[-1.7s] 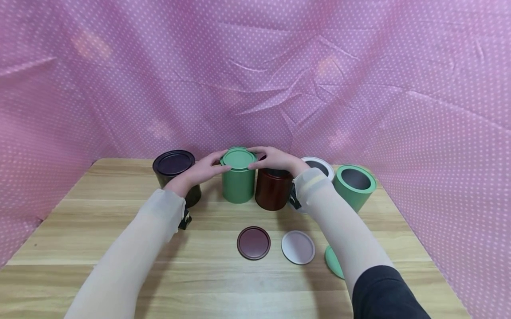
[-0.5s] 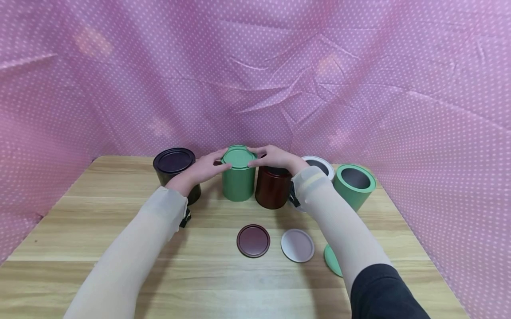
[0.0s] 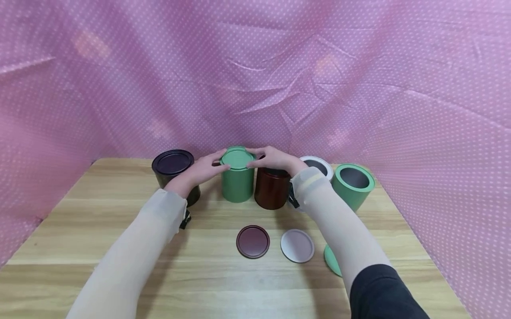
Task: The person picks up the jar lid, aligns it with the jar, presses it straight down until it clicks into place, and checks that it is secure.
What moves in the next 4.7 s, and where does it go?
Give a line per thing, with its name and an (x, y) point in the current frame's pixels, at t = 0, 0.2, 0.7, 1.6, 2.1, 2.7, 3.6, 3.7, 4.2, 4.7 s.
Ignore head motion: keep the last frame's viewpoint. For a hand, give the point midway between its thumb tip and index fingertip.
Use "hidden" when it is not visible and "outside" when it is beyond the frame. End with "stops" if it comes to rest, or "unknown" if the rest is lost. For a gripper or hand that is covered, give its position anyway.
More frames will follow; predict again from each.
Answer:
left hand: (225, 156) (225, 156) (225, 153) (230, 164) (236, 180) (244, 205) (243, 226) (243, 228) (243, 230) (244, 237)
right hand: (242, 157) (242, 156) (242, 154) (252, 162) (258, 178) (258, 213) (257, 236) (256, 237) (257, 236) (259, 241)

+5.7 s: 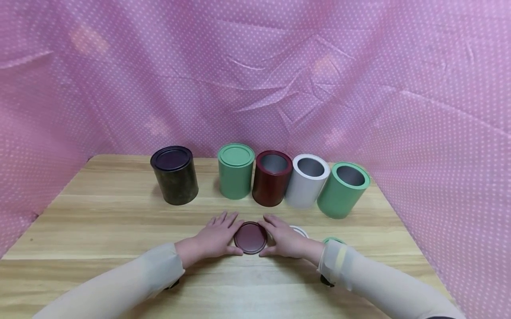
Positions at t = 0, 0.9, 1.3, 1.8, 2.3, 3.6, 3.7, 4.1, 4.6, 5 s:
dark red jar lid: (251, 237) (251, 240) (251, 238) (251, 233) (252, 225) (265, 204) (265, 200) (269, 189) (273, 174) (275, 166)
left hand: (241, 236) (242, 239) (242, 236) (242, 232) (244, 227) (252, 202) (253, 199) (256, 189) (258, 173) (261, 165)
right hand: (256, 237) (255, 239) (255, 237) (255, 232) (257, 225) (271, 203) (272, 199) (275, 189) (278, 174) (280, 166)

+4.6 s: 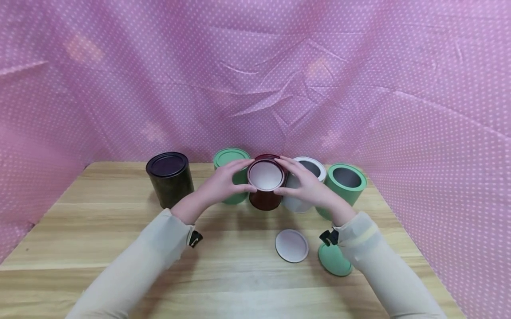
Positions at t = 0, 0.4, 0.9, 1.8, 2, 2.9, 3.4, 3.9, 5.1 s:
dark red jar lid: (266, 175) (268, 167) (269, 161) (270, 158) (270, 160) (269, 164) (270, 165) hidden (270, 167)
left hand: (251, 175) (255, 167) (258, 159) (259, 158) (259, 159) stops
right hand: (271, 175) (273, 167) (275, 159) (275, 158) (275, 160) (274, 164) (276, 164) unknown

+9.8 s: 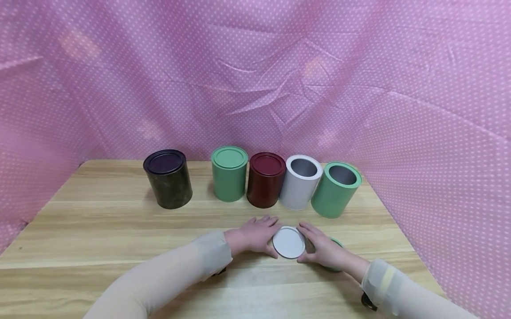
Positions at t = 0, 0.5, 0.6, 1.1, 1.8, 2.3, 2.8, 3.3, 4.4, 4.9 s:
white jar lid: (289, 242) (290, 243) (290, 243) (290, 243) (289, 238) (292, 232) (293, 220) (296, 213) (303, 193) (310, 184)
right hand: (294, 242) (294, 243) (294, 243) (294, 244) (294, 238) (296, 233) (299, 222) (301, 215) (309, 195) (316, 185)

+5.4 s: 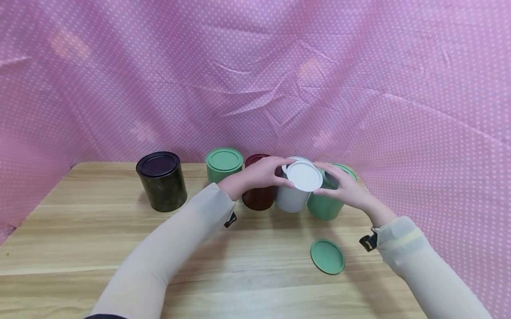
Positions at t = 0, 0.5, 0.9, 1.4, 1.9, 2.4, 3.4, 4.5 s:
white jar lid: (304, 175) (301, 168) (302, 165) (305, 166) (302, 165) (300, 167) stops
left hand: (291, 173) (289, 165) (291, 162) (294, 163) (291, 162) (289, 164) stops
right hand: (309, 177) (306, 170) (308, 166) (310, 166) (307, 166) (304, 168) stops

